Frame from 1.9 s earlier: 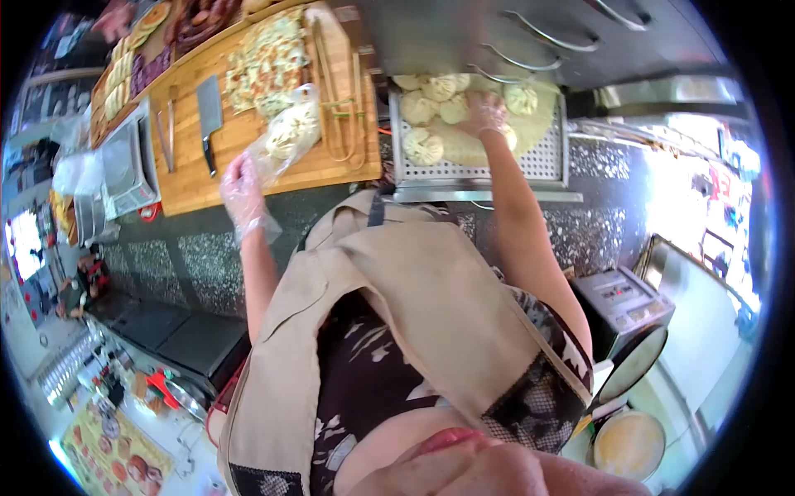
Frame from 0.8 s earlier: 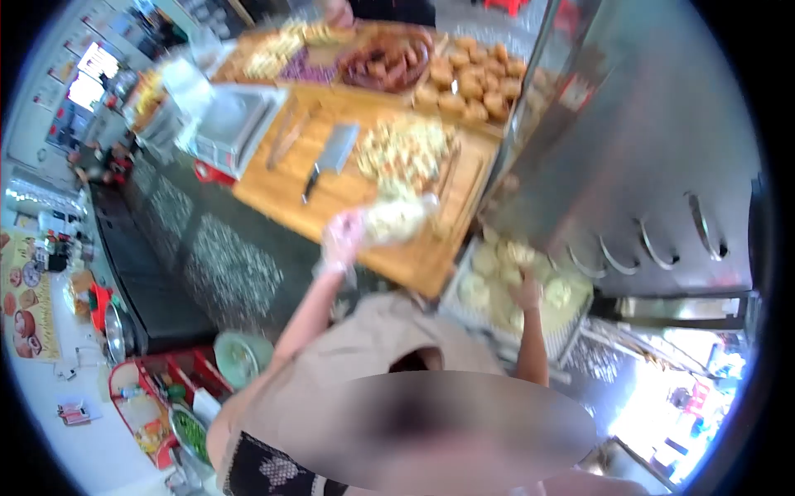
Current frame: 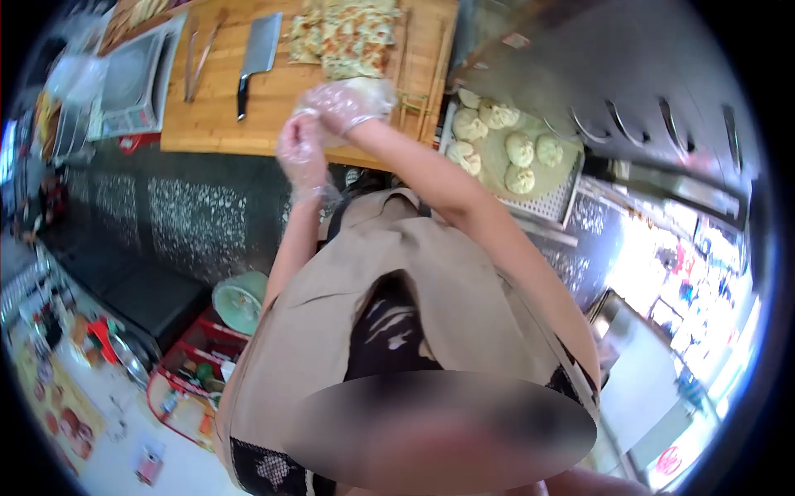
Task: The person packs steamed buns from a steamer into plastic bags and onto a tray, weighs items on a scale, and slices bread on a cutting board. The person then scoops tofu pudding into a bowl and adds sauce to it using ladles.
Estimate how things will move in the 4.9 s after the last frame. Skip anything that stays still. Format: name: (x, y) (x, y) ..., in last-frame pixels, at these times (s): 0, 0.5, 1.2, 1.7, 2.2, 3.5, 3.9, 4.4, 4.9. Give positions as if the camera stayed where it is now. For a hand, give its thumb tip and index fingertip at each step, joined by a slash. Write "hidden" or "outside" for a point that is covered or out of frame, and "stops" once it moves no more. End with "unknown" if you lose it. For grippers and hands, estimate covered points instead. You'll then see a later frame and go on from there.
clear plastic bag of round buns: (363, 97) (352, 116) (347, 120) (311, 123) (323, 115) (336, 111) stops
round pleated bun: (338, 104) (338, 124) hidden hidden hidden hidden hidden hidden hidden
round pleated bun: (463, 157) (462, 157) (334, 124) hidden hidden hidden hidden hidden hidden
round pleated bun: (519, 149) (519, 149) (519, 149) (519, 149) (519, 149) (519, 149) (538, 134) (531, 128) (531, 128)
round beige steamer liner: (499, 157) (499, 157) (499, 157) (499, 157) (499, 157) (499, 157) (512, 153) (506, 153) (520, 149)
left hand: (308, 117)/(311, 117) (295, 102)/(300, 100) (312, 124)/(307, 122) (263, 118)/(246, 88) (276, 112)/(285, 94) (486, 185)/(500, 171) (498, 192)/(512, 180) (499, 175)/(496, 174) (526, 166)/(529, 152)
right hand: (314, 111)/(307, 101) (463, 147)/(469, 128) (337, 135)/(330, 109) (330, 102)/(318, 101) (377, 100)/(375, 105) (533, 180)/(548, 181) (528, 152)/(548, 138) (554, 158)/(567, 146) (547, 164)/(547, 151)

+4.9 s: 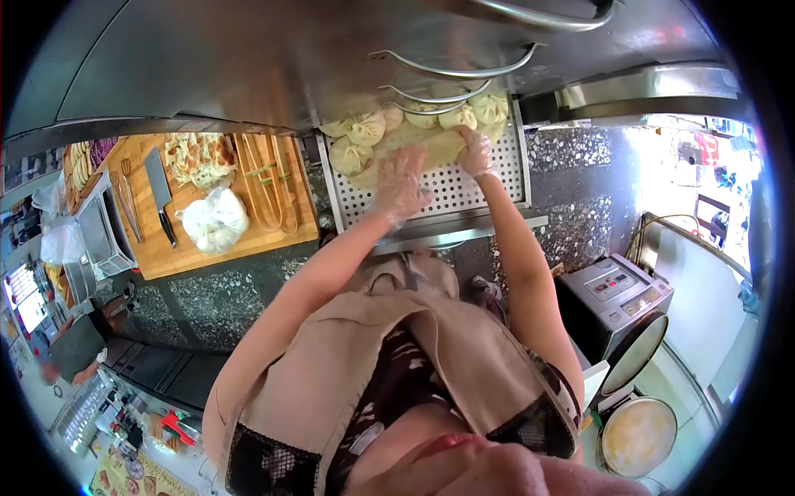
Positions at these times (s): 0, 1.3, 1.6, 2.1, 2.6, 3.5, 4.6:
perforated steel steamer drawer: (422, 171) (422, 171) (428, 170) outside hidden hidden hidden
round beige steamer liner: (420, 146) (446, 218) (441, 210) hidden hidden hidden hidden
perforated steel steamer drawer: hidden hidden hidden hidden outside (469, 376) (469, 376)
left hand: (418, 171)/(414, 153) (396, 244)/(399, 235) (372, 212)/(362, 197) unknown
right hand: (461, 146)/(453, 130) (491, 224)/(499, 206) (433, 241)/(454, 224) unknown

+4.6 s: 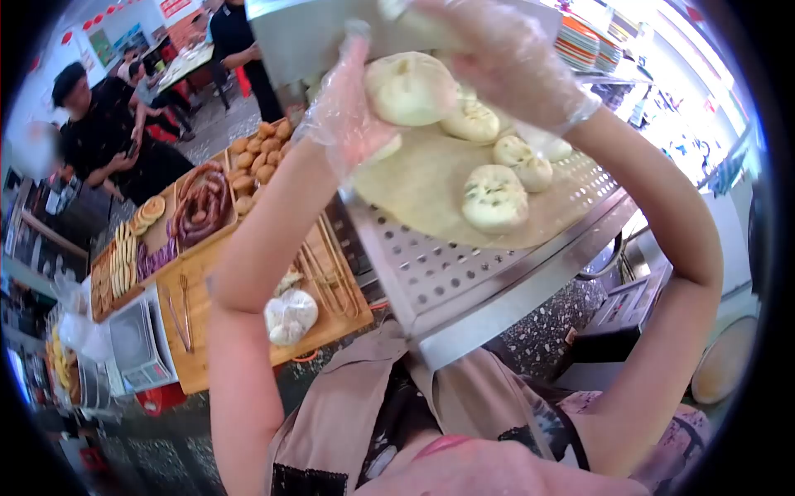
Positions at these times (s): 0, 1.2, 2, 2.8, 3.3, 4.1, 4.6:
clear plastic bag of round buns: (291, 316) (275, 320) (119, 323) (104, 328) stops
pair of flat steamed buns: (410, 88) (208, 360) (92, 381) (85, 363) (84, 364) (72, 352) (69, 341)
thin clear plastic bag: hidden hidden hidden (65, 334) (63, 323) (41, 319) (77, 336)
left hand: (383, 38)/(425, 49) (200, 367)/(206, 351) (94, 380)/(98, 371) (64, 326)/(63, 325) (56, 312)/(60, 316) (27, 313)/(31, 314) (65, 317)/(69, 312)
right hand: (427, 65)/(398, 3) (284, 311)/(268, 296) (116, 323)/(119, 318) (89, 358)/(91, 353) (89, 359)/(88, 350) (75, 348)/(74, 336) (74, 340)/(77, 327)

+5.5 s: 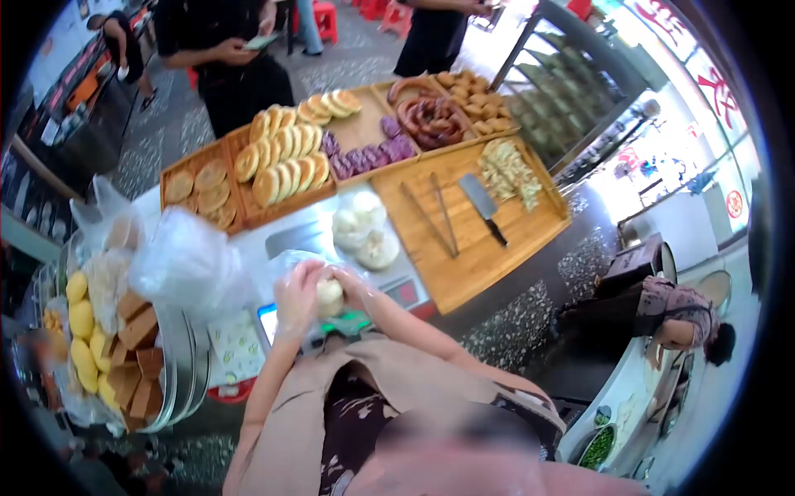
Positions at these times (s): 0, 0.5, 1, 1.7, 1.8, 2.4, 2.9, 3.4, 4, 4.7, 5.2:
clear plastic bag of round buns: (364, 228) (364, 228) (364, 228) (364, 228) (364, 228) (364, 228) (364, 228) (361, 224) (327, 200) (147, 214) hidden
pair of flat steamed buns: (328, 296) (323, 270) (331, 272) (301, 290) (290, 272) (313, 259) (319, 272) (324, 269) (159, 166) (129, 235) hidden
thin clear plastic bag: (317, 285) (309, 271) (323, 269) (301, 278) (287, 264) (309, 259) (315, 273) (319, 266) (154, 164) (125, 233) hidden
left hand: (316, 270)/(319, 267) (246, 281)/(239, 262) (263, 281)/(257, 256) (248, 266)/(257, 245) (256, 272)/(260, 248) (261, 273)/(272, 269) (290, 286)/(292, 280) (320, 273)/(320, 263) (139, 139)/(140, 149) (112, 207)/(111, 207) (208, 149)/(207, 137)
right hand: (325, 274)/(317, 273) (335, 266)/(351, 258) (363, 252)/(374, 252) (348, 235)/(339, 241) (333, 224)/(313, 228) (360, 255)/(349, 254) (348, 283)/(350, 284) (376, 230)/(372, 207) (335, 185)/(334, 186) (148, 205)/(149, 204) (290, 215)/(290, 217)

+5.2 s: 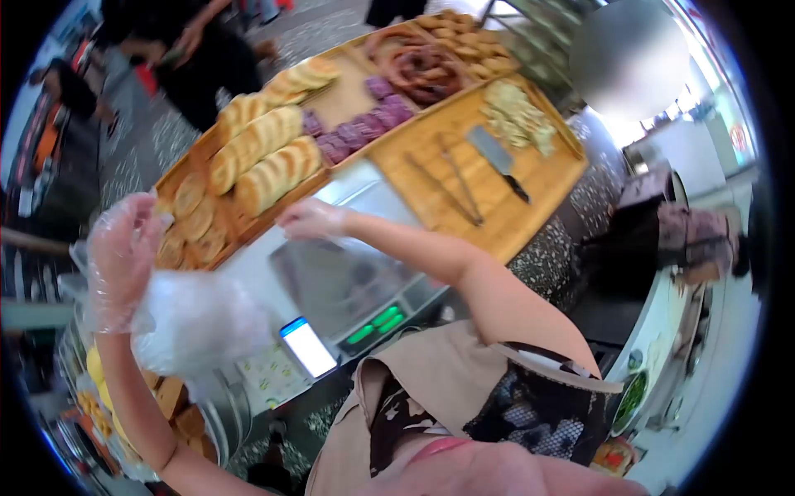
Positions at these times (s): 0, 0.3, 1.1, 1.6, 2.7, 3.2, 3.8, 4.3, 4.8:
perforated steel steamer drawer: hidden hidden hidden (623, 75) (653, 115) stops
white rectangular tray: hidden hidden hidden hidden (637, 110) (632, 124) (631, 125) (635, 133) (637, 132)
round pleated bun: hidden hidden hidden hidden (649, 129) (649, 129) (649, 129) (646, 132) (642, 115)
left hand: (155, 219)/(149, 202) (595, 154)/(600, 129) unknown
right hand: (286, 234)/(287, 234) (552, 260)/(542, 259) unknown

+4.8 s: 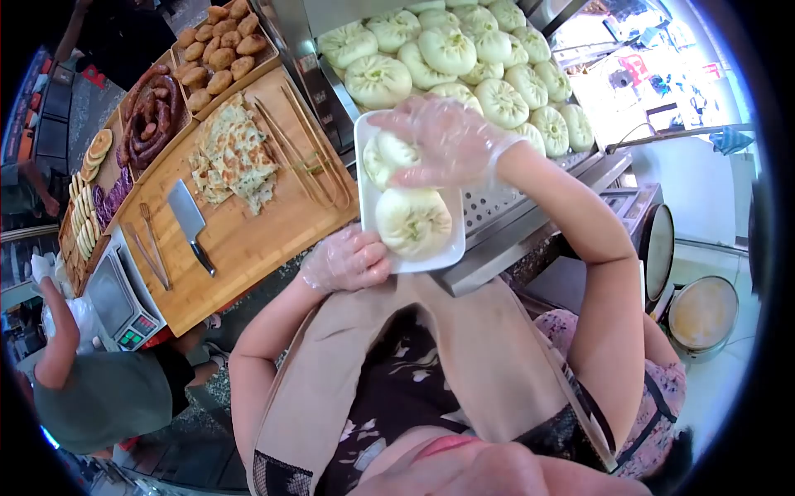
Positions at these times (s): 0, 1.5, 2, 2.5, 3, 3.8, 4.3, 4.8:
perforated steel steamer drawer: (472, 136) (472, 136) (417, 31) (408, 28) (408, 28) hidden hidden hidden
white rectangular tray: (410, 191) (320, 215) (220, 252) (151, 314) (122, 346) (105, 291) (91, 296) (77, 293)
pleated bun with green filling: (385, 159) (301, 204) (192, 258) (140, 317) (113, 342) (97, 283) (86, 285) (72, 283)
large pleated bun: (414, 221) (344, 245) (239, 263) (167, 331) (128, 355) (106, 301) (91, 304) (78, 302)
round pleated bun: (404, 149) (324, 177) (190, 224) (131, 293) (108, 326) (94, 269) (81, 278) (68, 277)
left hand: (379, 265)/(380, 265) (326, 274)/(333, 222) (242, 289)/(244, 273) (176, 331)/(186, 317) (146, 359)/(147, 348) (115, 322)/(112, 305) (91, 323)/(92, 303) (80, 319)/(84, 303)
right hand: (399, 165)/(385, 116) (493, 289)/(509, 232) (400, 44)/(422, 22) (182, 345)/(143, 332) (130, 367)/(107, 351) (99, 275)/(103, 256) (99, 307)/(104, 299) (86, 315)/(89, 300)

